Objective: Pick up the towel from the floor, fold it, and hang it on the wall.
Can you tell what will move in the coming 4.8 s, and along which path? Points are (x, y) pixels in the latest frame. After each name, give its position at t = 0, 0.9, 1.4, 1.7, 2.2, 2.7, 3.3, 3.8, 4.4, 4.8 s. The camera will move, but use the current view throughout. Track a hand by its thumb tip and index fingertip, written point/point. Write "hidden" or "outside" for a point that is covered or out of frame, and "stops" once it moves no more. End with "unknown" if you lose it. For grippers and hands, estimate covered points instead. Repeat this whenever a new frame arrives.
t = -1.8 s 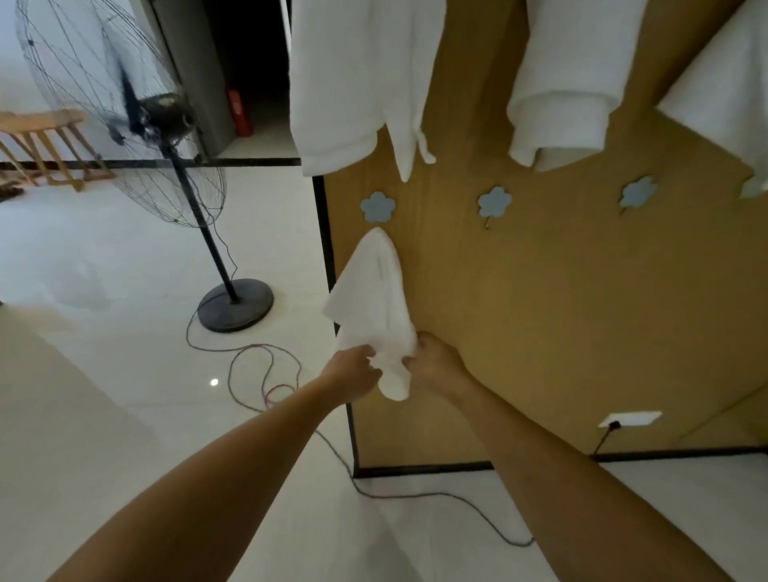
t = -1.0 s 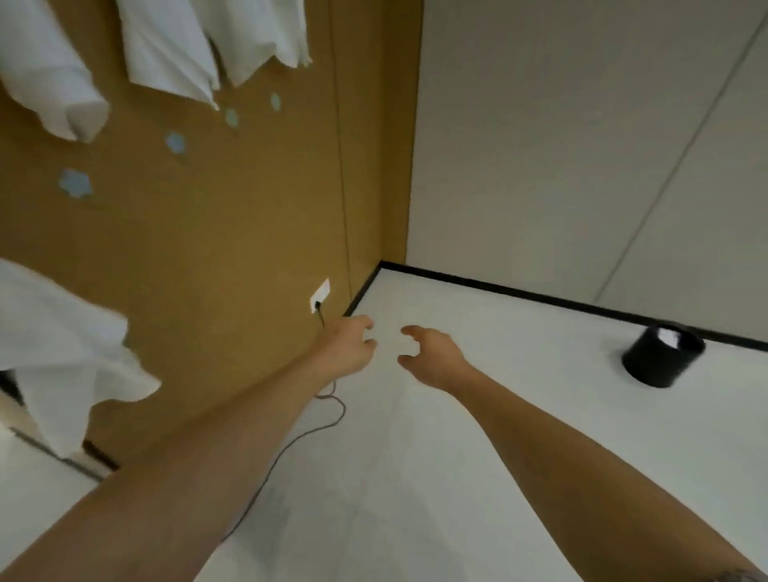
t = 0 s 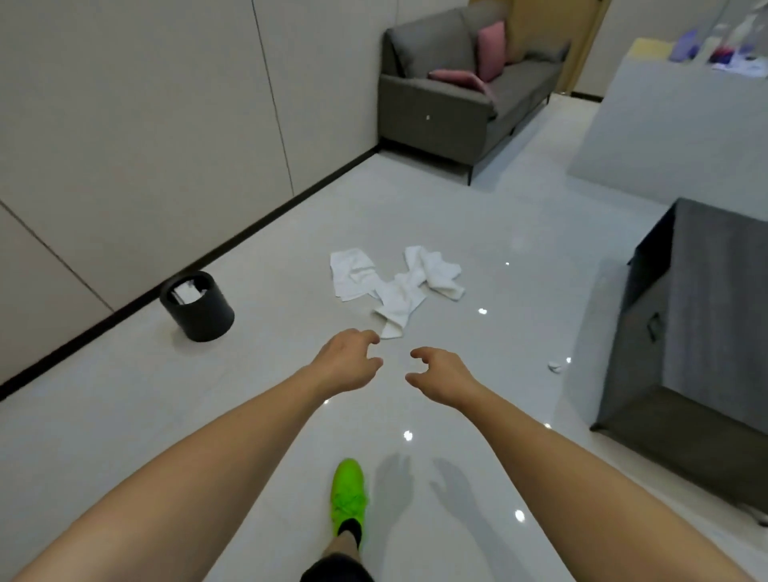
white towel: (397, 302) (397, 302) (397, 302) (397, 302) (404, 285) (499, 242) (709, 196) outside outside outside
left hand: (381, 357)/(375, 336) (393, 247)/(389, 249) (408, 255)/(405, 259) (392, 288)/(390, 292) (389, 292)/(387, 296) (509, 209)/(507, 212) (741, 160)/(729, 162) outside outside outside
right hand: (408, 374)/(413, 351) (423, 259)/(425, 262) (417, 276)/(418, 282) (396, 313)/(398, 317) (407, 297)/(405, 298) (511, 208)/(519, 210) (755, 149)/(748, 160) outside outside outside

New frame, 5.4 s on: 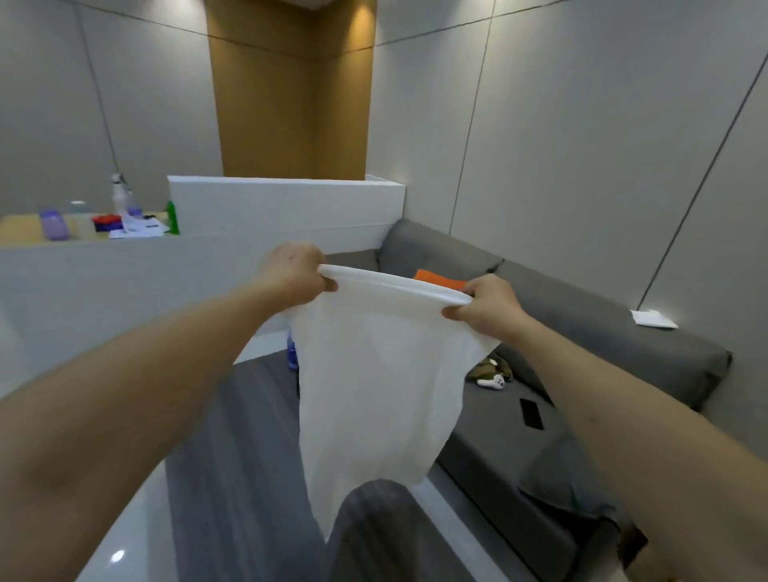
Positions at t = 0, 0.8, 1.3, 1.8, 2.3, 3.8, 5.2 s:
white towel: (378, 378) (331, 375) (370, 557) outside (320, 544) outside hidden
left hand: (336, 281)/(320, 282) (239, 395)/(246, 396) outside outside (248, 580)/(244, 580) outside unknown
right hand: (445, 313)/(462, 317) (401, 347)/(392, 349) (465, 555)/(458, 557) (414, 520)/(417, 526) (369, 487)/(368, 486) (271, 520)/(271, 513) unknown

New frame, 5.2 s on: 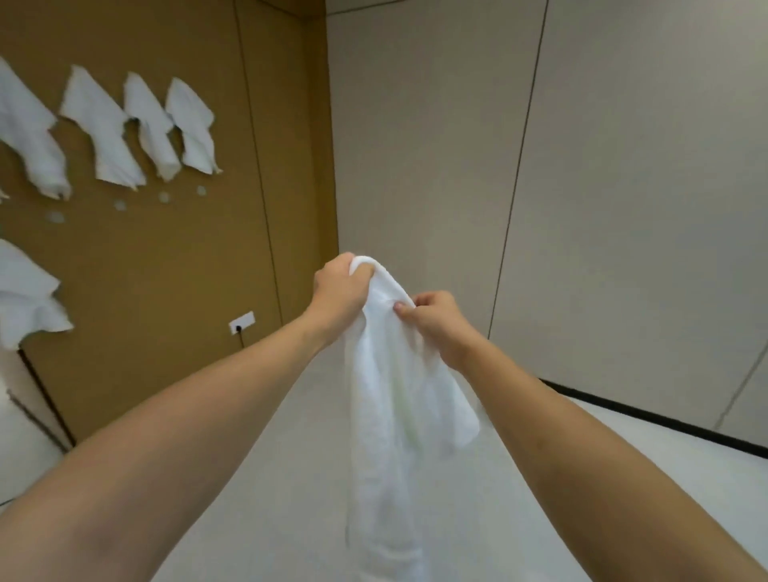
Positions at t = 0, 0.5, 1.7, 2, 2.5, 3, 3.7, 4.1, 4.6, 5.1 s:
white towel: (396, 390) (320, 334) (168, 246) (138, 241) (105, 246) (79, 241) (98, 246) (89, 258) (68, 251) (74, 250)
left hand: (362, 268)/(356, 282) (253, 257)/(252, 266) (110, 221)/(98, 227) (92, 228)/(83, 234) (72, 229)/(69, 236) (43, 225)/(50, 225) (68, 236)/(69, 237) (68, 259)/(73, 263) (69, 259)/(69, 258) (162, 267)/(166, 269)
right hand: (397, 307)/(404, 319) (303, 256)/(312, 270) (139, 214)/(154, 216) (119, 216)/(134, 215) (78, 228)/(90, 231) (75, 219)/(65, 215) (75, 232)/(67, 230) (89, 262)/(94, 270) (99, 266)/(103, 268) (178, 278)/(185, 278)

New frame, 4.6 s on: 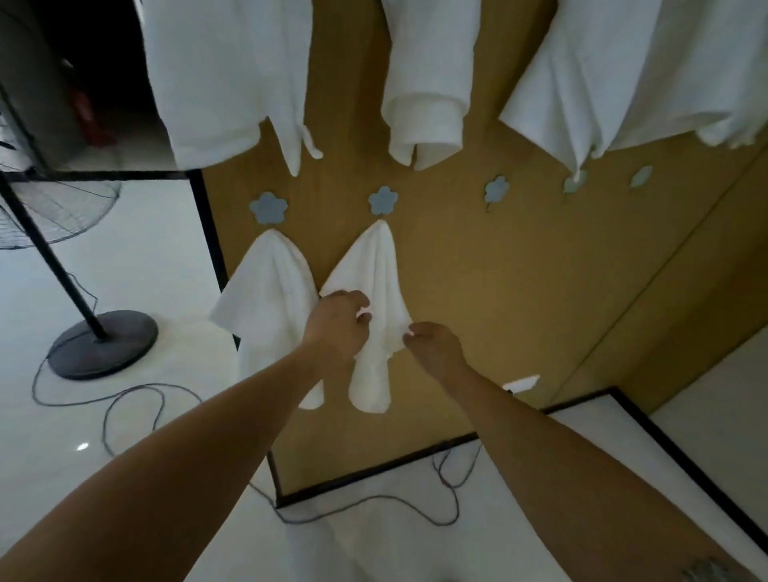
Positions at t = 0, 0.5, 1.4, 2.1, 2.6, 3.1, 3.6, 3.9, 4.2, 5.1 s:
white towel: (374, 312) (388, 320) hidden hidden hidden hidden hidden hidden hidden hidden
left hand: (366, 309)/(365, 299) (559, 452)/(556, 444) unknown
right hand: (406, 335)/(409, 328) (585, 501)/(587, 482) unknown

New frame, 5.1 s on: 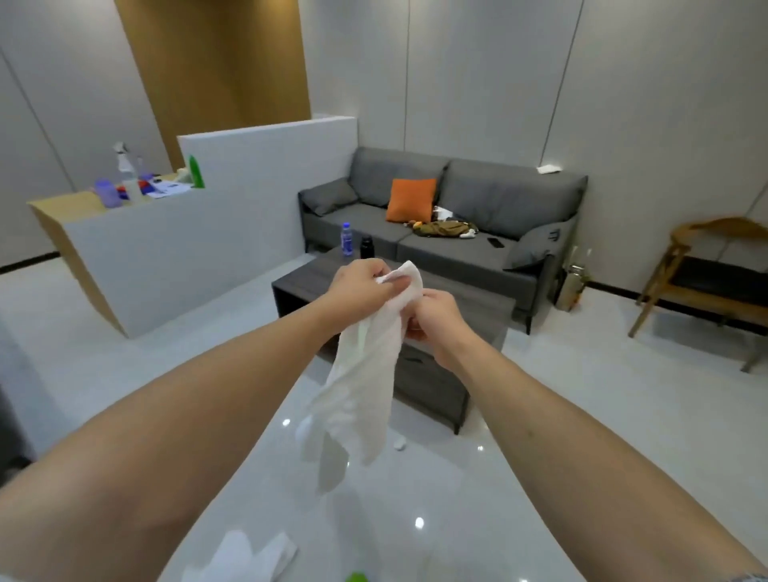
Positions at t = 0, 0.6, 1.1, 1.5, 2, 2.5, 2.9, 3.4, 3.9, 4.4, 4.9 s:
white towel: (364, 372) (552, 283) (602, 241) (591, 212) (485, 181) (416, 156) (433, 200) (470, 269) (458, 288) (444, 309) (444, 314)
left hand: (411, 276)/(397, 289) (551, 190)/(549, 196) (609, 211)/(614, 201) (576, 175)/(572, 175) (454, 142)/(454, 141) (384, 122)/(380, 126) (414, 191)/(415, 196) (483, 288)/(482, 291) (433, 293)/(432, 296) (426, 317)/(418, 322) (469, 343)/(463, 352)
right hand: (401, 307)/(390, 304) (566, 220)/(567, 234) (609, 189)/(603, 198) (595, 180)/(595, 187) (497, 146)/(501, 154) (434, 119)/(441, 125) (452, 182)/(450, 185) (496, 260)/(497, 262) (455, 265)/(458, 266) (453, 287)/(453, 289) (486, 307)/(487, 308)

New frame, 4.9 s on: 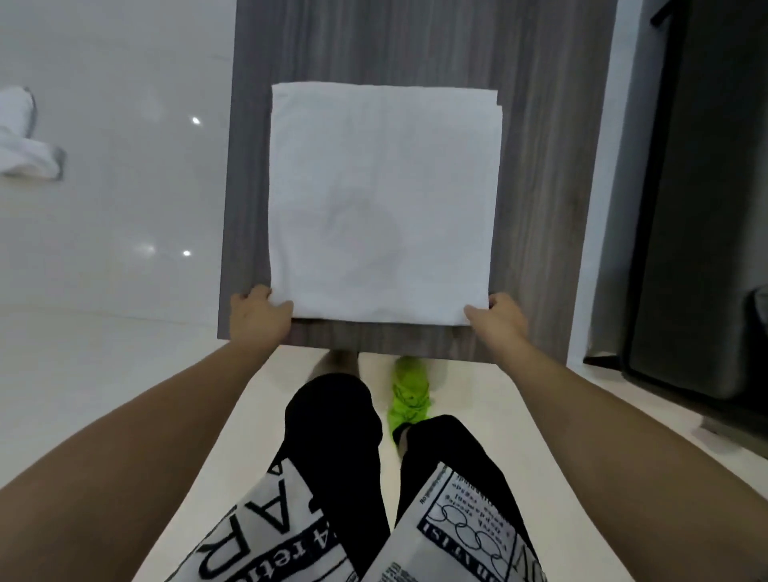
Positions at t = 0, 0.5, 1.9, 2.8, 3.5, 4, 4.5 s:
white towel: (384, 204) (373, 278) hidden hidden hidden hidden hidden
left hand: (288, 304)/(270, 298) (232, 352)/(219, 333) unknown
right hand: (470, 306)/(479, 308) (509, 345)/(518, 315) unknown

